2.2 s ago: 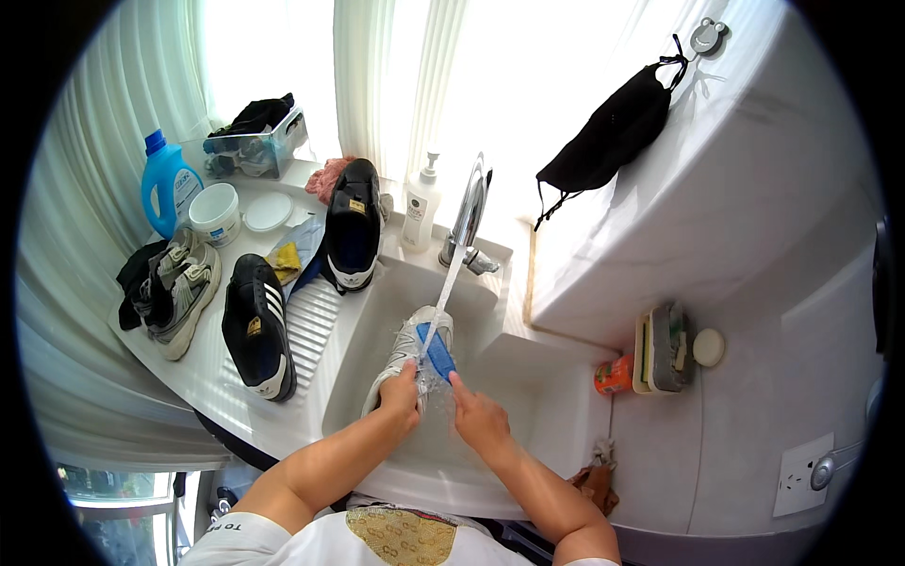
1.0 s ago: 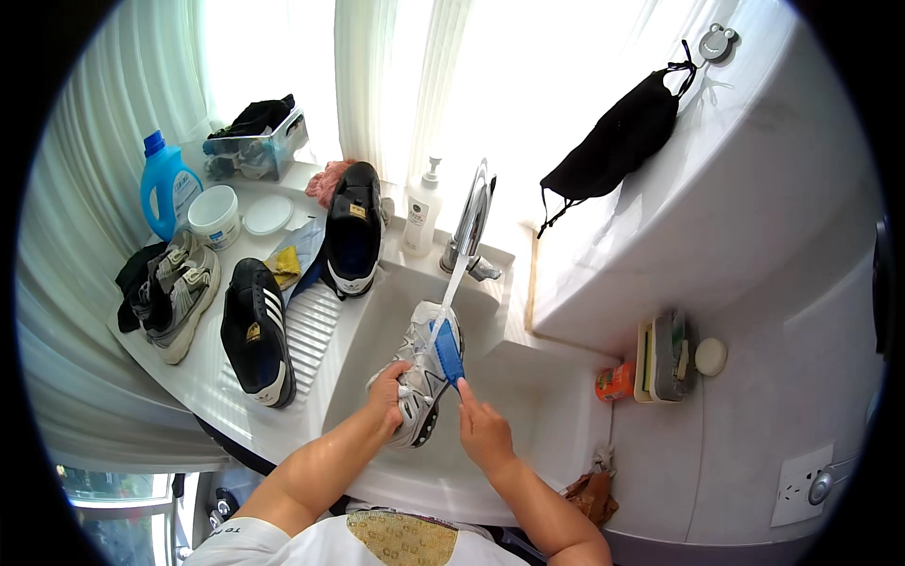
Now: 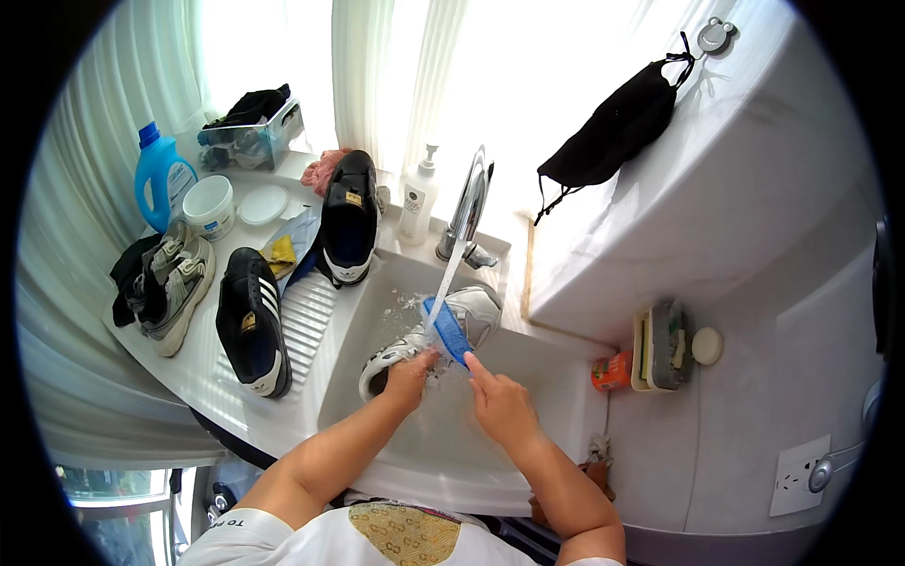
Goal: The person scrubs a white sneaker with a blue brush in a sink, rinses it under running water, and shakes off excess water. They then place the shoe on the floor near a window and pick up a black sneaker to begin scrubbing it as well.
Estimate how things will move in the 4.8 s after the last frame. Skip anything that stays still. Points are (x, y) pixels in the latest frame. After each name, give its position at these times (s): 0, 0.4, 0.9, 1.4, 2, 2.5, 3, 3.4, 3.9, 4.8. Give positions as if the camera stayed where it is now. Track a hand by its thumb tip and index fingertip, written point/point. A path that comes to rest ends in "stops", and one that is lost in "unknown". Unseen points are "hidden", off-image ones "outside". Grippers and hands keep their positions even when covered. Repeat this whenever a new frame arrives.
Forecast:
white sneaker with grey sole: (428, 340) (428, 332) (407, 317) (412, 349) (436, 326) (429, 324) (421, 376) (414, 347) (417, 347) (415, 357)
blue scrub brush: (451, 334) (431, 347) (436, 363) (460, 323) (491, 303) (410, 315) (414, 288) (401, 257) (508, 299) (455, 347)
left hand: (426, 346)/(435, 340) (394, 315)/(427, 314) (391, 326)/(417, 318) (409, 337)/(438, 340) (399, 325)/(428, 321) (382, 310)/(436, 316) (410, 319)/(425, 324) (380, 321)/(416, 329) (397, 309)/(437, 316) (397, 324)/(438, 336)
right hand: (472, 390)/(468, 360) (451, 400)/(444, 374) (459, 412)/(458, 385) (449, 377)/(476, 340) (453, 357)/(496, 322) (423, 366)/(427, 340) (439, 331)/(447, 331) (431, 308)/(432, 303) (526, 356)/(523, 326) (467, 364)/(464, 347)

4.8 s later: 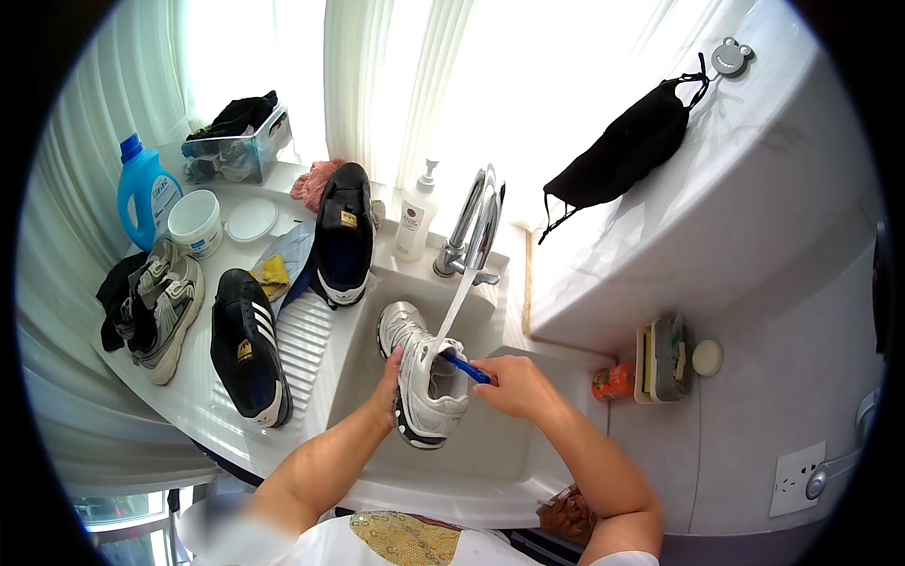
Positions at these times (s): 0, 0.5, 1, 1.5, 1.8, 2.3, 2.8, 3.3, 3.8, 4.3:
white sneaker with grey sole: (421, 376) (415, 381) (423, 381) (423, 382) (424, 380) (430, 383) (420, 371) (410, 321) (386, 319) (402, 320)
blue scrub brush: (464, 368) (436, 371) (442, 380) (447, 375) (448, 375) (454, 374) (485, 385) (472, 395) (472, 358) (483, 396)
left hand: (402, 344)/(444, 354) (394, 345)/(441, 354) (405, 348)/(447, 361) (405, 346)/(448, 357) (405, 348)/(446, 358) (412, 349)/(451, 361) (407, 353)/(440, 365) (410, 353)/(408, 322) (383, 328)/(390, 315) (407, 349)/(402, 317)
right hand: (476, 385)/(473, 368) (434, 373)/(448, 369) (437, 387)/(447, 373) (447, 386)/(457, 380) (445, 386)/(454, 378) (445, 385)/(451, 371) (502, 403)/(500, 389) (472, 409)/(464, 389) (489, 385)/(467, 366) (470, 399)/(451, 391)

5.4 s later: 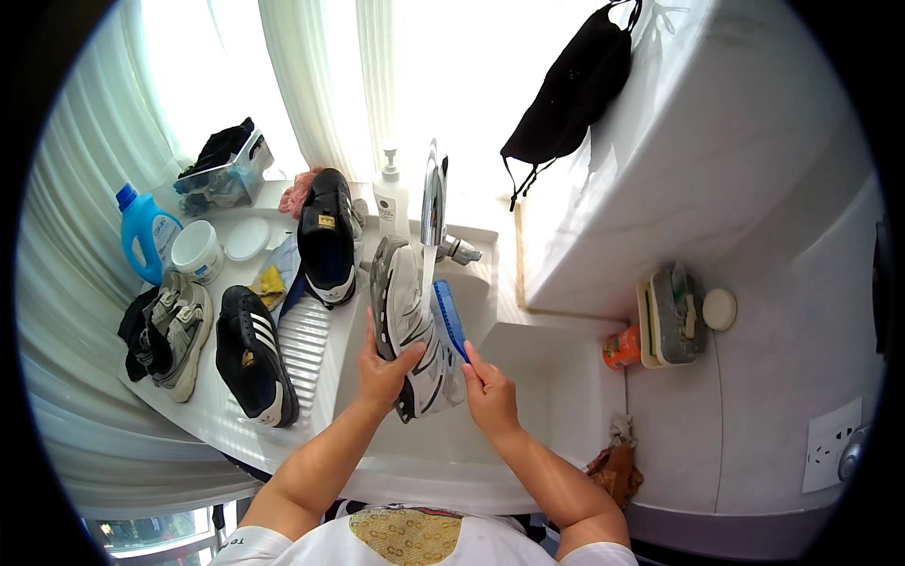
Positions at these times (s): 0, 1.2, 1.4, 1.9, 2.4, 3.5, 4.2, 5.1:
white sneaker with grey sole: (410, 325) (381, 327) (379, 309) (398, 304) (412, 350) (454, 348) (417, 337) (486, 331)
blue scrub brush: (452, 323) (446, 368) (454, 339) (467, 380) (463, 445) stops
left hand: (415, 347)/(378, 311) (370, 345)/(395, 329) (380, 331)/(385, 306) (413, 332)/(357, 284) (415, 390)/(404, 338) (447, 392)/(456, 306) (418, 384)/(416, 324) (441, 394)/(390, 336)
right hand: (464, 376)/(465, 352) (462, 390)/(455, 374) (472, 383)/(466, 367) (491, 414)/(488, 398) (476, 332)/(485, 306) (566, 311)/(511, 304) (425, 416)/(417, 411) (429, 386)/(434, 372)

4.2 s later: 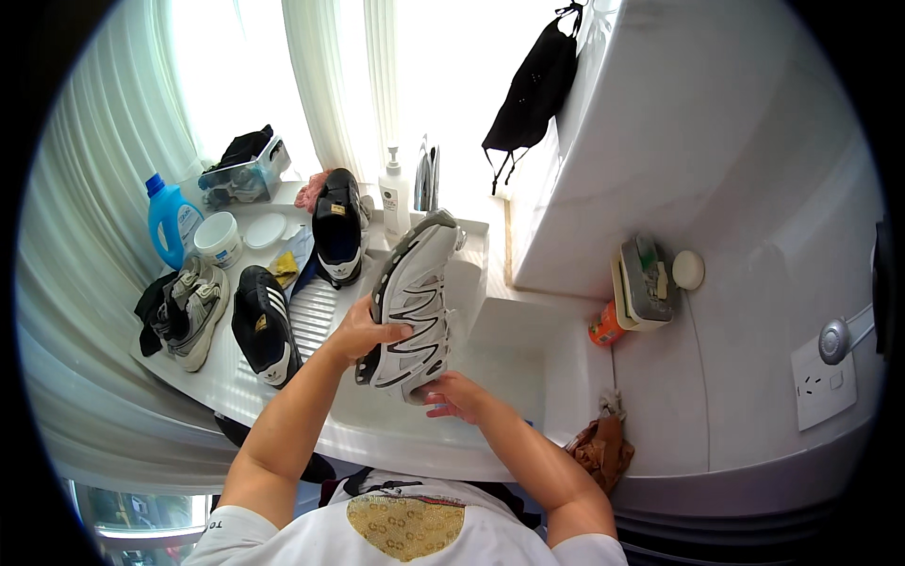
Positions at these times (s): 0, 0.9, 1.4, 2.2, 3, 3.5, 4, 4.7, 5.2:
white sneaker with grey sole: (413, 304) (476, 303) (449, 301) (417, 314) (437, 285) (441, 293) (463, 280) (467, 271) (409, 338)
left hand: (410, 336)/(412, 290) (434, 359)/(389, 304) (430, 332)/(411, 301) (437, 335)/(429, 312) (421, 325)/(408, 309) (409, 313)/(400, 298) (431, 315)/(415, 293) (427, 303)/(407, 269) (427, 326)/(414, 304)
right hand: (420, 384)/(412, 381) (424, 356)/(429, 345) (427, 338)/(441, 328) (421, 330)/(439, 314) (442, 328)/(456, 289) (423, 323)/(435, 291) (453, 309)/(464, 290) (435, 305)/(451, 296) (429, 311)/(434, 304)

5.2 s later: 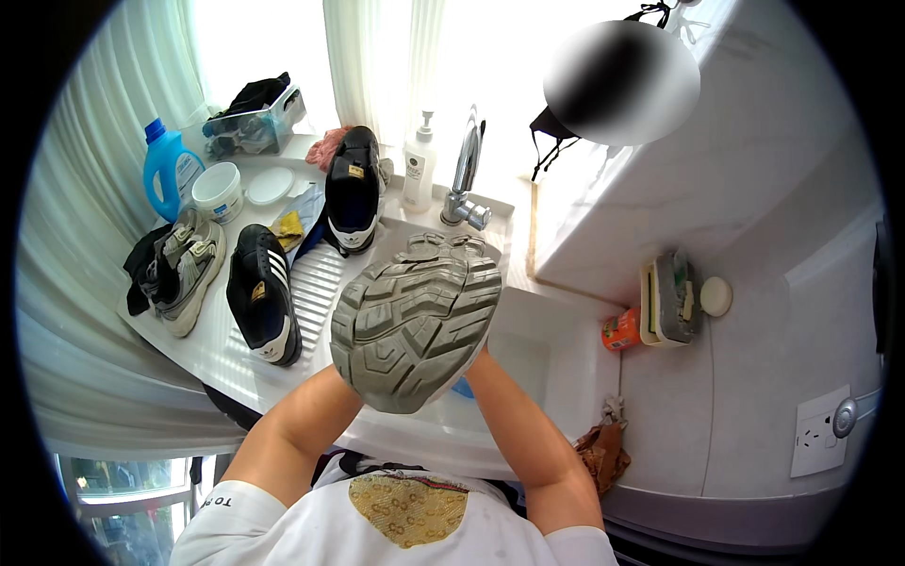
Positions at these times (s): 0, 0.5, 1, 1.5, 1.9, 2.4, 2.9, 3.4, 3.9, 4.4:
white sneaker with grey sole: (420, 320) (423, 309) (495, 327) (418, 243) (424, 260) (436, 283) (481, 291) (462, 279) (470, 281) (372, 304)
left hand: (442, 309)/(431, 285) (443, 316)/(431, 298) (447, 293)/(432, 285) (443, 278)/(433, 262) (441, 301)/(435, 276) (432, 294)/(430, 278) (440, 287)/(431, 276) (440, 277)/(437, 266) (444, 282)/(438, 263) (443, 302)/(438, 279)
right hand: (444, 293)/(451, 284) (454, 292)/(451, 291) (462, 305)/(454, 308) (444, 276)/(454, 278) (435, 295)/(451, 289) (440, 298)/(452, 286) (464, 292)/(452, 273) (445, 297)/(453, 288) (443, 298)/(453, 289) (435, 298)/(443, 297)

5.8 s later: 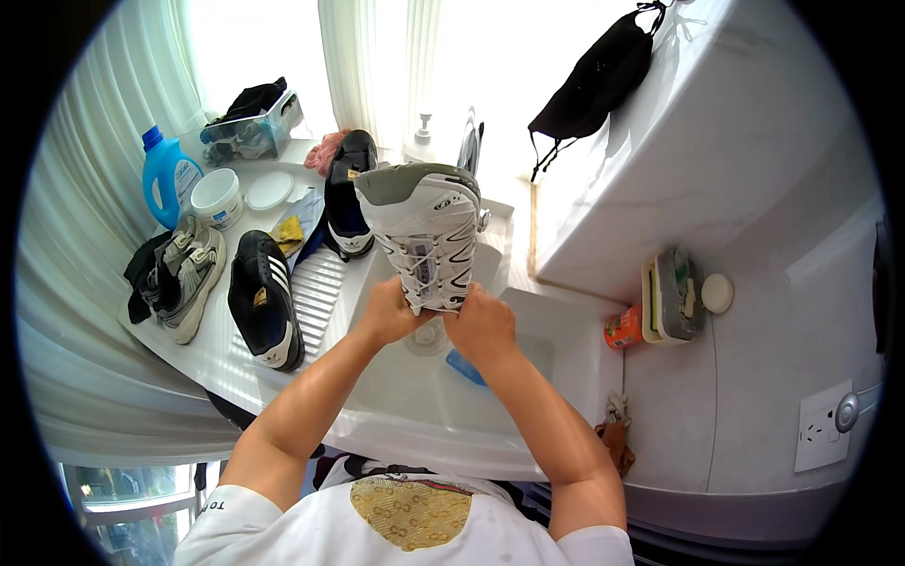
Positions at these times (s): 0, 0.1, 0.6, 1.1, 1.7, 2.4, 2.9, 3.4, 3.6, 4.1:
white sneaker with grey sole: (424, 233) (415, 237) (442, 241) (411, 241) (362, 296) (416, 235) (390, 237) (454, 247) (439, 254) (450, 258)
left hand: (436, 302)/(429, 286) (435, 300)/(431, 283) (427, 285)/(421, 262) (424, 292)/(426, 277) (374, 270)/(393, 271) (409, 300)/(421, 296) (412, 296)/(409, 297) (435, 303)/(425, 280) (439, 307)/(427, 276) (437, 293)/(430, 279)
right hand: (443, 304)/(466, 300) (440, 308)/(463, 302) (460, 299)/(467, 303) (460, 294)/(464, 294) (433, 310)/(444, 307) (448, 296)/(457, 290) (422, 303)/(433, 299) (431, 299)/(440, 289) stops

